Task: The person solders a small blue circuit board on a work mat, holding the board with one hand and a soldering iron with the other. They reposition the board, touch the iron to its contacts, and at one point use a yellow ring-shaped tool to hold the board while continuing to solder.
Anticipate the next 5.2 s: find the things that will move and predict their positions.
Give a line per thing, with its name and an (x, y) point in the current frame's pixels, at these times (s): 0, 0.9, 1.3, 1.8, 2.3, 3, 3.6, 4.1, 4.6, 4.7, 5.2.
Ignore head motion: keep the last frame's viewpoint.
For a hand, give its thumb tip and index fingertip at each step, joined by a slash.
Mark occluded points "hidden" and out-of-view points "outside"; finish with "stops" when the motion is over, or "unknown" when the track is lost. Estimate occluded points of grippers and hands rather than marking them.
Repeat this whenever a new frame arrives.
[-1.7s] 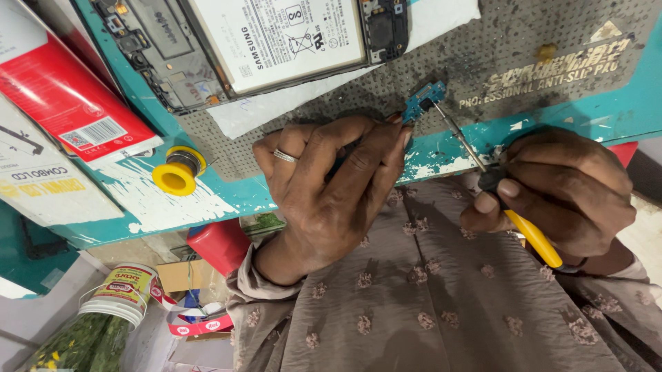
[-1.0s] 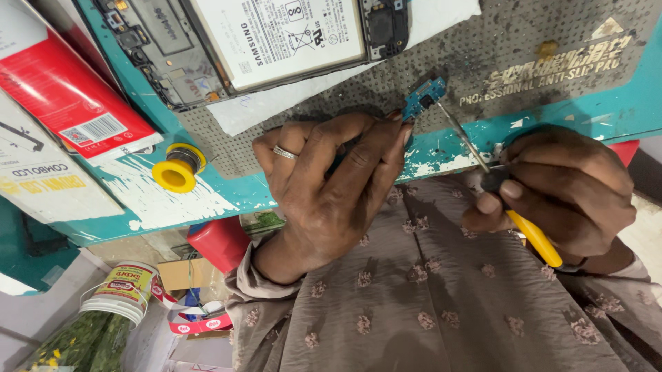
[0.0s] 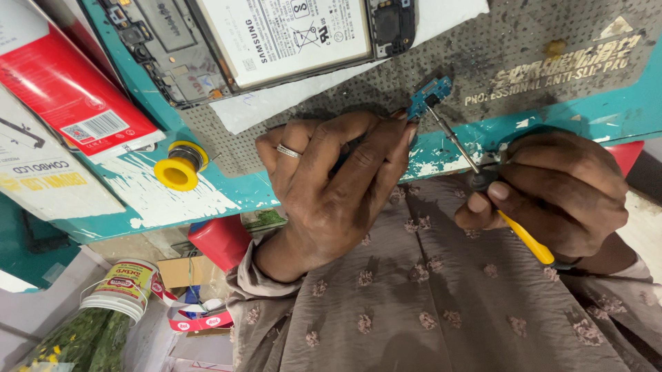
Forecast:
right hand: (464, 194)/(494, 190) (464, 200)/(497, 192) (462, 198)/(496, 192) (461, 218)/(505, 191) (459, 217)/(501, 192) (475, 189)/(503, 189) (471, 188)/(505, 184) (476, 182)/(505, 183) (471, 188)/(507, 185) (469, 197)/(509, 185) (466, 193)/(494, 189)

